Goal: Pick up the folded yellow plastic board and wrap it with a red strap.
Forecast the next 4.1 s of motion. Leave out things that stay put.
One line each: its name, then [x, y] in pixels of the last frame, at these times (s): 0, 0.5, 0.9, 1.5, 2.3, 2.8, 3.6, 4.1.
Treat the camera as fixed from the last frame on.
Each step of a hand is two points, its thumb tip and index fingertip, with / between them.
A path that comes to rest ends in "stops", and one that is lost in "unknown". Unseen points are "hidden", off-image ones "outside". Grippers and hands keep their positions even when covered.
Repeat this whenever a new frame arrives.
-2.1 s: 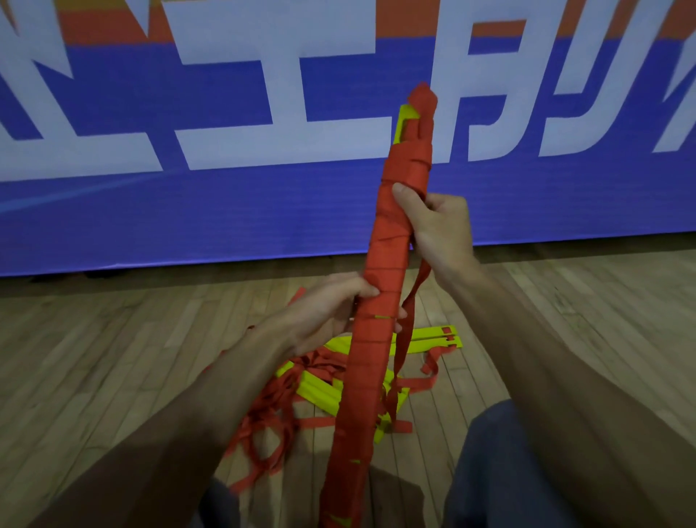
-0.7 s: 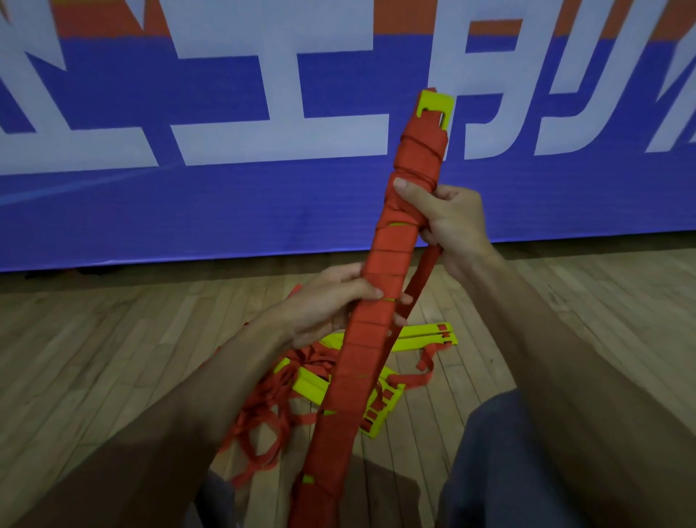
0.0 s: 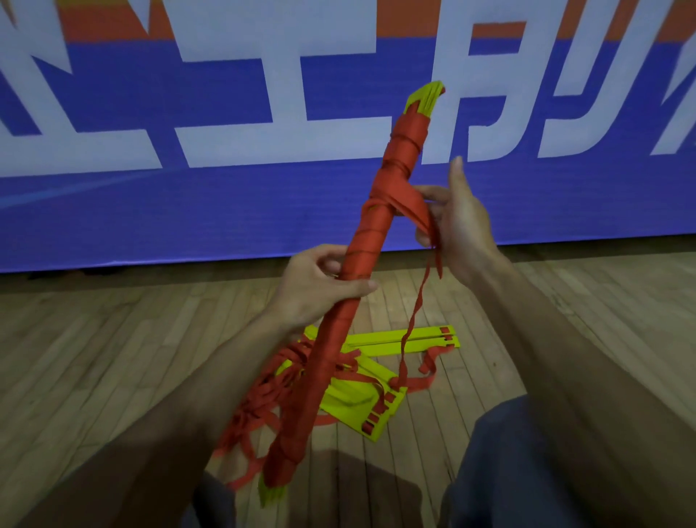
yellow slat bundle wrapped in red strap: [350, 288] [348, 287] [358, 301] [366, 282] [353, 309] [358, 304] [342, 316] [353, 306]
left hand: [384, 289]/[362, 258] [345, 269]/[358, 265] [358, 276]/[384, 280] [395, 293]/[375, 261] [362, 279]/[368, 256] [364, 274]/[382, 254] [366, 281]/[365, 231] [362, 290]/[362, 251]
right hand: [452, 159]/[404, 195] [398, 200]/[398, 221] [392, 192]/[406, 228] [395, 187]/[406, 221] [385, 212]/[412, 222] [399, 206]/[397, 217] [371, 225]/[386, 239] [371, 244]/[399, 246]

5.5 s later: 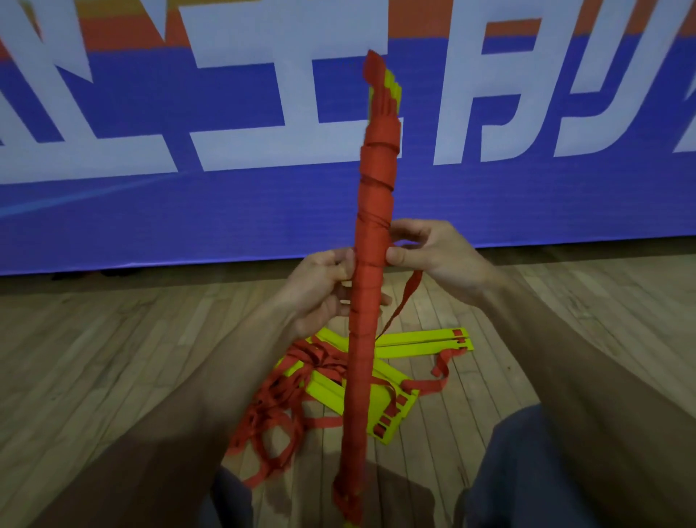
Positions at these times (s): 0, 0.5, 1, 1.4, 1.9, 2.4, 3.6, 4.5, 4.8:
yellow slat bundle wrapped in red strap: [367, 288] [394, 278] [393, 291] [361, 312] [380, 267] [387, 274] [372, 301] [375, 268] [380, 256]
left hand: [364, 257]/[380, 264] [365, 253]/[376, 284] [408, 315]/[395, 301] [381, 276]/[383, 265] [368, 285]/[396, 267] [378, 287]/[402, 290] [379, 285]/[396, 275] [390, 297]/[376, 263] [379, 296]/[390, 260]
right hand: [374, 256]/[372, 231] [391, 215]/[403, 221] [404, 209]/[445, 233] [431, 187]/[395, 215] [404, 224]/[393, 229] [395, 223]/[393, 222] [401, 223]/[395, 223] [393, 237]/[403, 210] [400, 235]/[388, 218]

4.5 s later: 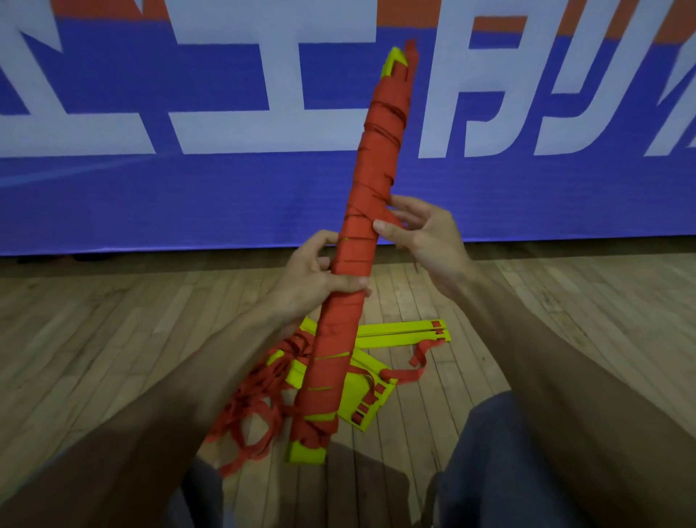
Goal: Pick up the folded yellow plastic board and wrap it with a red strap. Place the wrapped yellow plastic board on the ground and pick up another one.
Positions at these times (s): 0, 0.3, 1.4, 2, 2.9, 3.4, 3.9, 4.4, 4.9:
yellow slat bundle wrapped in red strap: [355, 256] [360, 243] [368, 253] [376, 276] [399, 228] [387, 249] [377, 267] [412, 293] [470, 361]
left hand: [369, 285]/[356, 252] [357, 283]/[369, 248] [374, 287]/[356, 260] [376, 273]/[399, 264] [399, 306]/[384, 270] [381, 290]/[396, 272] [377, 300]/[382, 293] [401, 329]/[412, 313] [437, 340]/[442, 335]
right hand: [374, 226]/[384, 199] [380, 224]/[369, 206] [371, 207]/[388, 223] [420, 202]/[378, 203] [380, 199]/[393, 217] [391, 189]/[391, 198] [381, 222]/[380, 223] [408, 267]/[415, 259] [468, 335]/[474, 329]

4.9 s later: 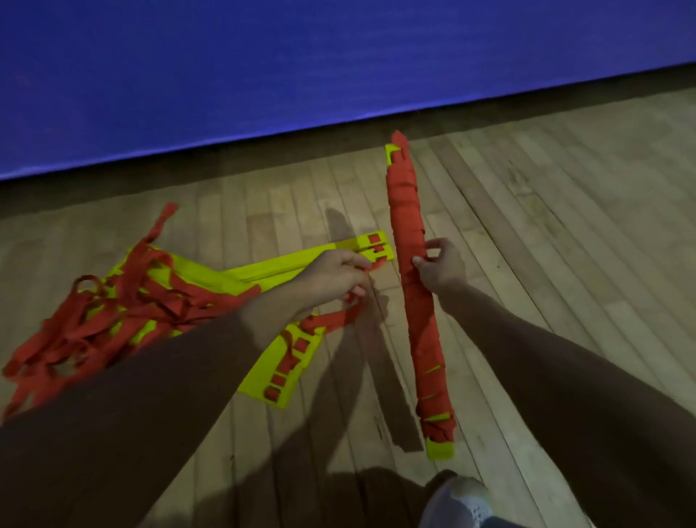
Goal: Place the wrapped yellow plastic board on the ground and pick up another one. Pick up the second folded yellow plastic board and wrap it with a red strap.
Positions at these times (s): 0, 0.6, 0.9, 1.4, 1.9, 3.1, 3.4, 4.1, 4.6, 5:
yellow slat bundle wrapped in red strap: [418, 294] [425, 327] stops
folding yellow slat board laced with red strap: [212, 310] [212, 310] [212, 310] [219, 324] [225, 327] [115, 354] [160, 374] [184, 367] [172, 364] [160, 373]
left hand: [364, 282]/[372, 271] [369, 303]/[376, 298] [315, 301]/[327, 295] [215, 361]/[218, 361] [245, 382]/[238, 382] outside outside outside outside outside
right hand: [414, 258]/[422, 247] [424, 289]/[433, 283] [377, 298]/[378, 288] [291, 327]/[301, 312] [298, 347]/[307, 342] outside outside [54, 227]/[36, 221] [97, 183]/[145, 182] outside

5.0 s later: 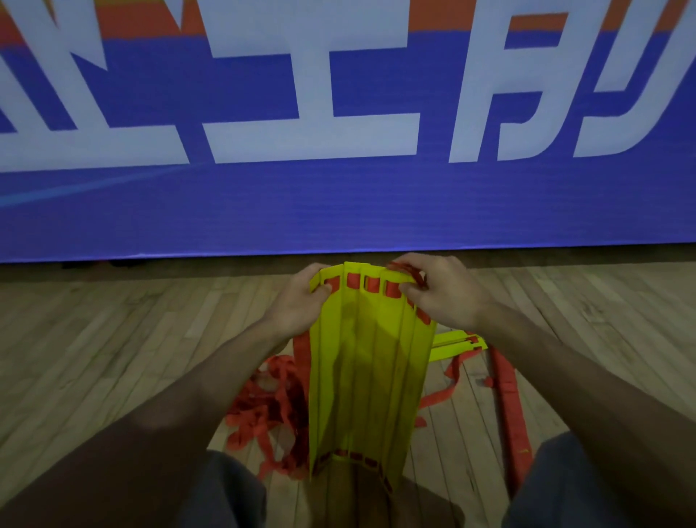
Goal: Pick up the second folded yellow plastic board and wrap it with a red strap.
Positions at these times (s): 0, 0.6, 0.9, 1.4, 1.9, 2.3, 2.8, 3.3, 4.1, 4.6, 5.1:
folding yellow slat board laced with red strap: [364, 370] [371, 374] [372, 374] [374, 385] [362, 378] [354, 389] [346, 390] [352, 385] stops
left hand: [332, 279]/[342, 273] [352, 292]/[354, 281] [351, 288]/[357, 281] [378, 314]/[363, 290] [360, 301]/[361, 280] [382, 328]/[374, 294] [370, 319]/[369, 300] [393, 314]/[363, 286] [367, 340]/[363, 300] [379, 348]/[378, 299] [371, 328]/[368, 308]
right hand: [399, 284]/[386, 266] [394, 281]/[389, 270] [381, 281]/[391, 274] [375, 298]/[363, 284] [386, 294]/[379, 280] [377, 309]/[367, 294] [379, 296]/[380, 280] [360, 333]/[371, 326] [364, 334]/[354, 272] [366, 328]/[361, 285] [361, 320]/[371, 302]

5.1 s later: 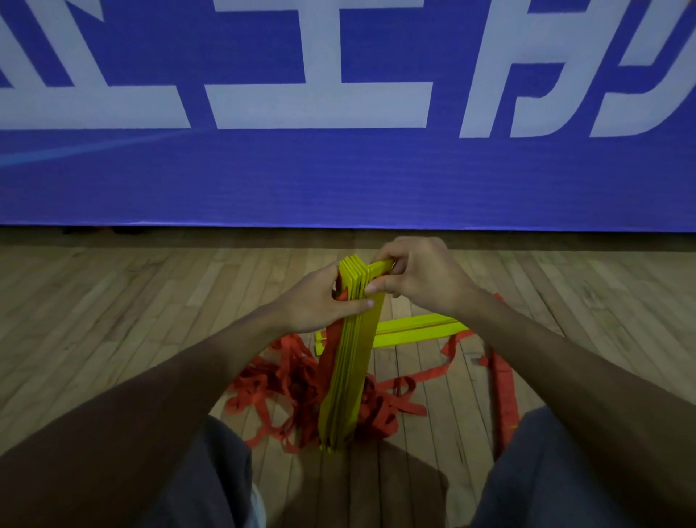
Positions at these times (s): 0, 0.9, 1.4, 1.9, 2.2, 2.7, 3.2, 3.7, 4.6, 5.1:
folding yellow slat board laced with red strap: [350, 354] [350, 351] [345, 352] [339, 357] [344, 358] [344, 359] [345, 357] [334, 362] [330, 365] [328, 367]
left hand: [371, 299]/[368, 279] [368, 297]/[361, 264] [356, 292]/[358, 264] [352, 303]/[361, 280] [353, 301]/[368, 268] [357, 307]/[365, 276] [333, 295]/[339, 273] [347, 294]/[357, 284] [349, 304]/[350, 274] [356, 309]/[357, 276]
right hand: [362, 290]/[372, 273] [359, 261]/[380, 274] [364, 290]/[351, 261] [358, 311]/[364, 278] [372, 287]/[358, 260] [359, 293]/[361, 259] [376, 286]/[374, 257] [377, 274]/[366, 267] [360, 280]/[357, 251] [352, 287]/[349, 261]

